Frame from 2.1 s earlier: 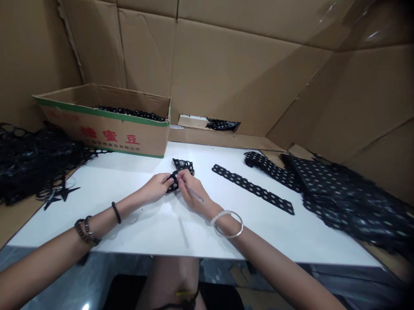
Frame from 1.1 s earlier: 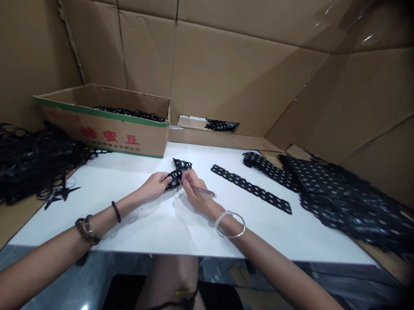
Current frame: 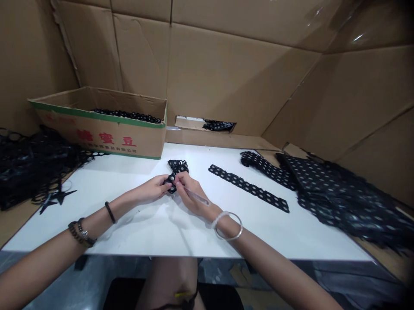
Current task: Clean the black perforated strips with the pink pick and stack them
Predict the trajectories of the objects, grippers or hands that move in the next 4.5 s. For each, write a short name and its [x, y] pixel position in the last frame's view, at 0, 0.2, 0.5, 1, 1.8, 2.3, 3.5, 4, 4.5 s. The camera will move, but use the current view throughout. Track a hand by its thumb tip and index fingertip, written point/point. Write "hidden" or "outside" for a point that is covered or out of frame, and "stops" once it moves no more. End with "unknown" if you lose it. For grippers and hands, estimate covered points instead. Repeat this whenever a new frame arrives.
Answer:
pink pick: [195, 195] [195, 195] [192, 198] [184, 199] [209, 191] [201, 198] [189, 204] [208, 201] [206, 196]
left hand: [177, 184]/[173, 186] [177, 183]/[174, 186] [177, 184]/[172, 189] [173, 181]/[169, 192] [174, 178]/[173, 186] [175, 179]/[174, 187] [175, 180]/[180, 184] [173, 178]/[177, 184] [172, 176]/[173, 185]
right hand: [178, 183]/[176, 184] [178, 183]/[175, 184] [177, 183]/[174, 185] [175, 185]/[170, 185] [186, 177]/[184, 178] [183, 181]/[181, 182] [180, 185]/[174, 189] [192, 180]/[187, 183] [186, 182]/[183, 185]

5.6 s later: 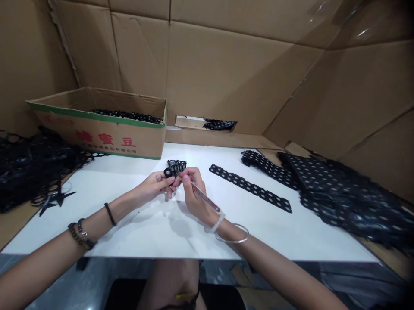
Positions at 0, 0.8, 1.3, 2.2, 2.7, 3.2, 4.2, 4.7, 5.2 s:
pink pick: [202, 195] [197, 194] [185, 200] [211, 192] [208, 196] [193, 205] [200, 188] [204, 181] [205, 178]
left hand: [178, 178]/[174, 186] [175, 177]/[168, 191] [171, 178]/[165, 191] [161, 169]/[156, 174] [165, 169]/[161, 175] [171, 170]/[161, 183] [170, 169]/[161, 180] [158, 168]/[154, 171] [163, 171]/[157, 174]
right hand: [185, 175]/[182, 176] [179, 179]/[178, 183] [176, 181]/[174, 182] [189, 175]/[186, 178] [186, 176]/[184, 180] [177, 185]/[173, 186] [190, 173]/[187, 176] [209, 173]/[199, 167] [175, 174]/[178, 187]

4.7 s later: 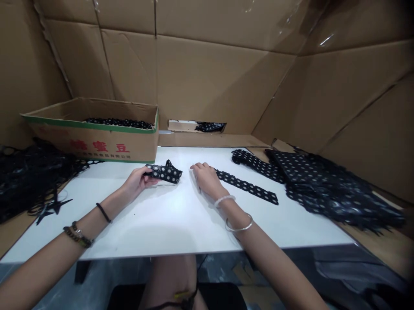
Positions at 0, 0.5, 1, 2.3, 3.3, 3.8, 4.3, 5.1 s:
black perforated strip: [165, 173] [165, 173] [166, 169] [168, 140] [88, 115] [101, 105] [123, 104] [128, 100]
left hand: [152, 171]/[148, 173] [156, 173]/[150, 176] [162, 172]/[160, 178] [171, 123]/[164, 145] [62, 91]/[76, 109] [72, 85]/[75, 105] [121, 74]/[114, 100] [106, 83]/[106, 108]
right hand: [201, 173]/[191, 168] [168, 176]/[171, 188] [179, 164]/[176, 179] [179, 113]/[165, 137] [297, 126]/[255, 118] [147, 91]/[151, 102] unknown

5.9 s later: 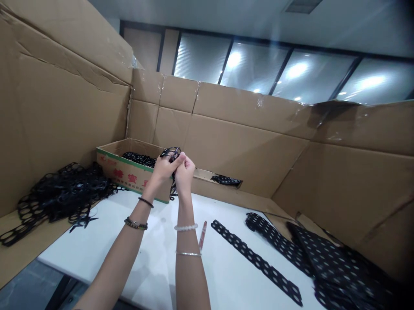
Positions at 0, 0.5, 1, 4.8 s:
right hand: [182, 152]/[177, 163] [184, 153]/[174, 167] [192, 154]/[173, 162] [183, 150]/[182, 159]

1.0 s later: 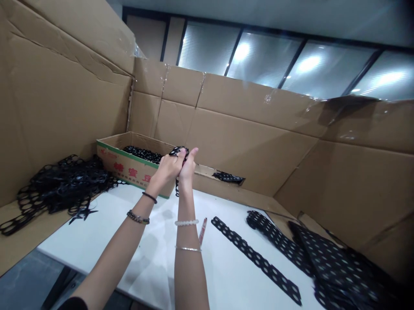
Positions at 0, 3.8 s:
right hand: [194, 149]/[175, 157] [186, 144]/[184, 154]

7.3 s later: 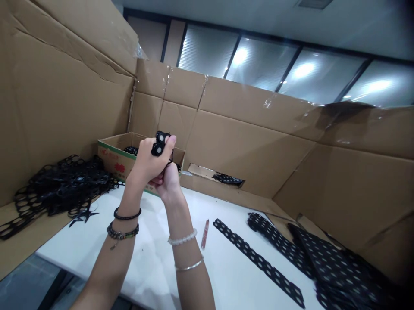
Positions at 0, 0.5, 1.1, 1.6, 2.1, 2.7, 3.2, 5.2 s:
black perforated strip: [161, 145] [150, 152] [134, 144] [157, 148] [146, 145] [131, 151] [119, 145] [150, 166]
left hand: [176, 138]/[169, 156] [140, 133]/[137, 141] [118, 124]/[118, 141] [154, 125]/[153, 145] [137, 124]/[141, 144] [116, 136]/[113, 142] [106, 128]/[106, 145] [132, 137]/[132, 151]
right hand: [162, 150]/[162, 168] [201, 149]/[197, 164] [174, 156]/[176, 157] [169, 140]/[158, 164] [160, 146]/[152, 163] [191, 160]/[193, 166] [203, 149]/[194, 159] [164, 153]/[152, 169]

